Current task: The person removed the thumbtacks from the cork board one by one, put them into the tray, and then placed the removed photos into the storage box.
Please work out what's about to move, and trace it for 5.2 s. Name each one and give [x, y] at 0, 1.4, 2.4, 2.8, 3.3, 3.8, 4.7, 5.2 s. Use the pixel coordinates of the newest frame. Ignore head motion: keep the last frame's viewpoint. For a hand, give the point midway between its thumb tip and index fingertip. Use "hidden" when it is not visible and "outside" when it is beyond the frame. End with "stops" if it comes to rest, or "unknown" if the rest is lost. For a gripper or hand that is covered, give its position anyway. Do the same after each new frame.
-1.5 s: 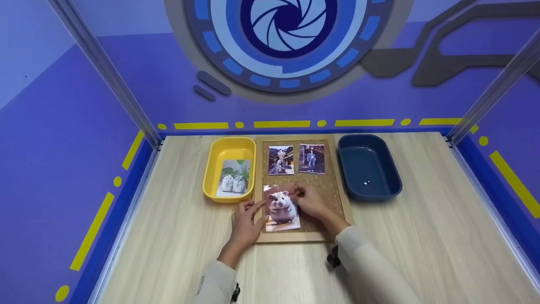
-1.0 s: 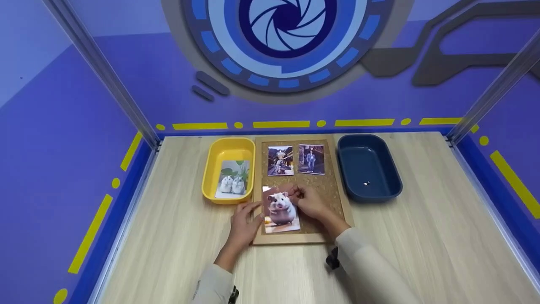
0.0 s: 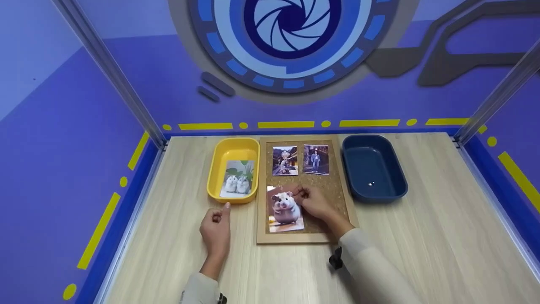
yellow plastic storage box: [234, 170] [234, 168] [234, 177] [234, 181] stops
photo of a single hamster: [285, 209] [285, 208] [286, 207] [286, 207] [286, 206] [285, 205] [284, 199] [280, 196]
left hand: [230, 211] [222, 189] unknown
right hand: [297, 201] [297, 201] [298, 200] [299, 199] [300, 198] [299, 196] [299, 191] [293, 188]

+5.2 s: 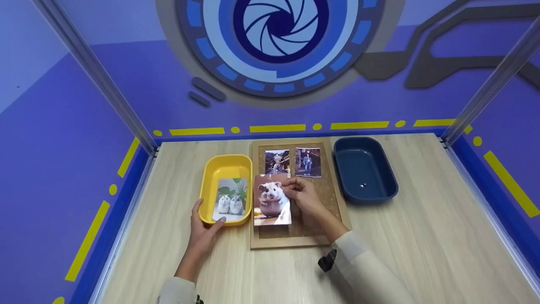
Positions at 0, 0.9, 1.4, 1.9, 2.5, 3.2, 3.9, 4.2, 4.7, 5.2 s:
photo of a single hamster: [273, 199] [258, 194] [247, 193] [239, 194] [234, 195] [231, 197] [230, 195] [230, 195] [231, 189] [231, 188]
left hand: [216, 211] [217, 210] [216, 210] [216, 210] [216, 210] [215, 211] [214, 209] [213, 207] [211, 202] [208, 199]
right hand: [286, 191] [274, 185] [263, 185] [252, 187] [246, 190] [242, 189] [253, 185] [265, 186] [293, 186] [305, 187]

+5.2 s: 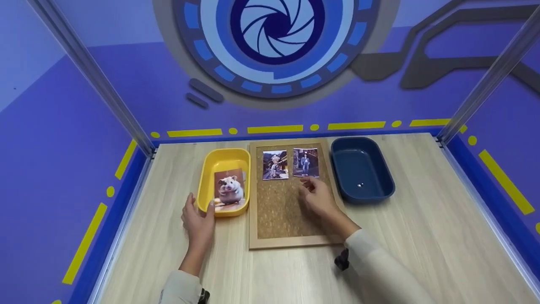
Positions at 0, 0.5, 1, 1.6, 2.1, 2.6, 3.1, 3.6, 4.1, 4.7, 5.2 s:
left hand: [207, 201] [233, 196] [264, 195] [288, 193] [294, 182] [298, 180] [297, 175] stops
right hand: [303, 187] [312, 188] [315, 191] [316, 193] [315, 193] [316, 191] [318, 188] [316, 184] [316, 176] [314, 173] [313, 170]

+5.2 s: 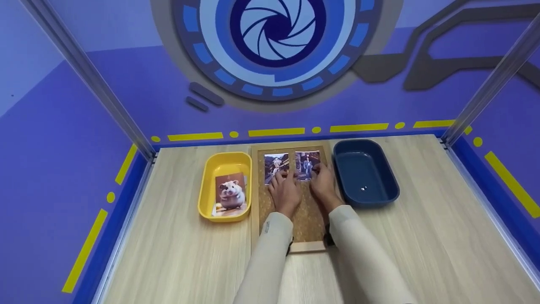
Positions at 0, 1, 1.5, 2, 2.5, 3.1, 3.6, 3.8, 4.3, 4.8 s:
right hand: [316, 173] [314, 167] [313, 164] [313, 163] stops

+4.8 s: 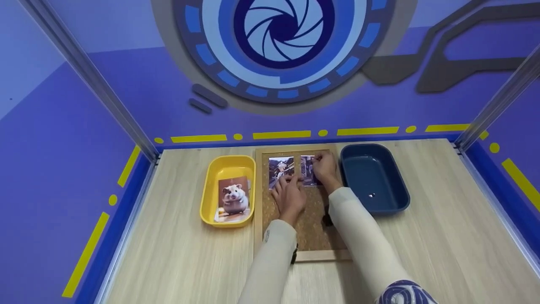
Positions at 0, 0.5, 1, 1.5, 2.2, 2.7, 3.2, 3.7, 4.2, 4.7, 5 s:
small metal thumbtack: hidden hidden hidden [312, 162] [314, 167] [317, 170] [320, 172] [323, 173] [340, 174] [357, 176] [362, 179]
right hand: [317, 163] [316, 164] [316, 166] [317, 165] [318, 173] [320, 177] [324, 177] [327, 178] unknown

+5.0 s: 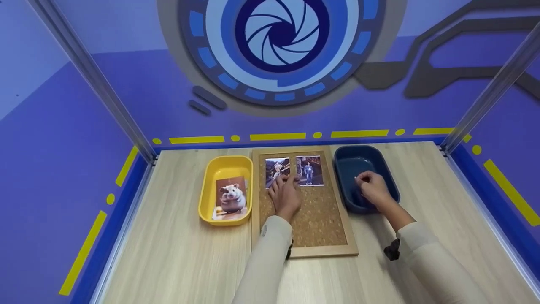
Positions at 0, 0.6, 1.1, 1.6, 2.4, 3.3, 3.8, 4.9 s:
right hand: [359, 183] [367, 190] [372, 194] [372, 194] [353, 170] [312, 177] [320, 179] [323, 175]

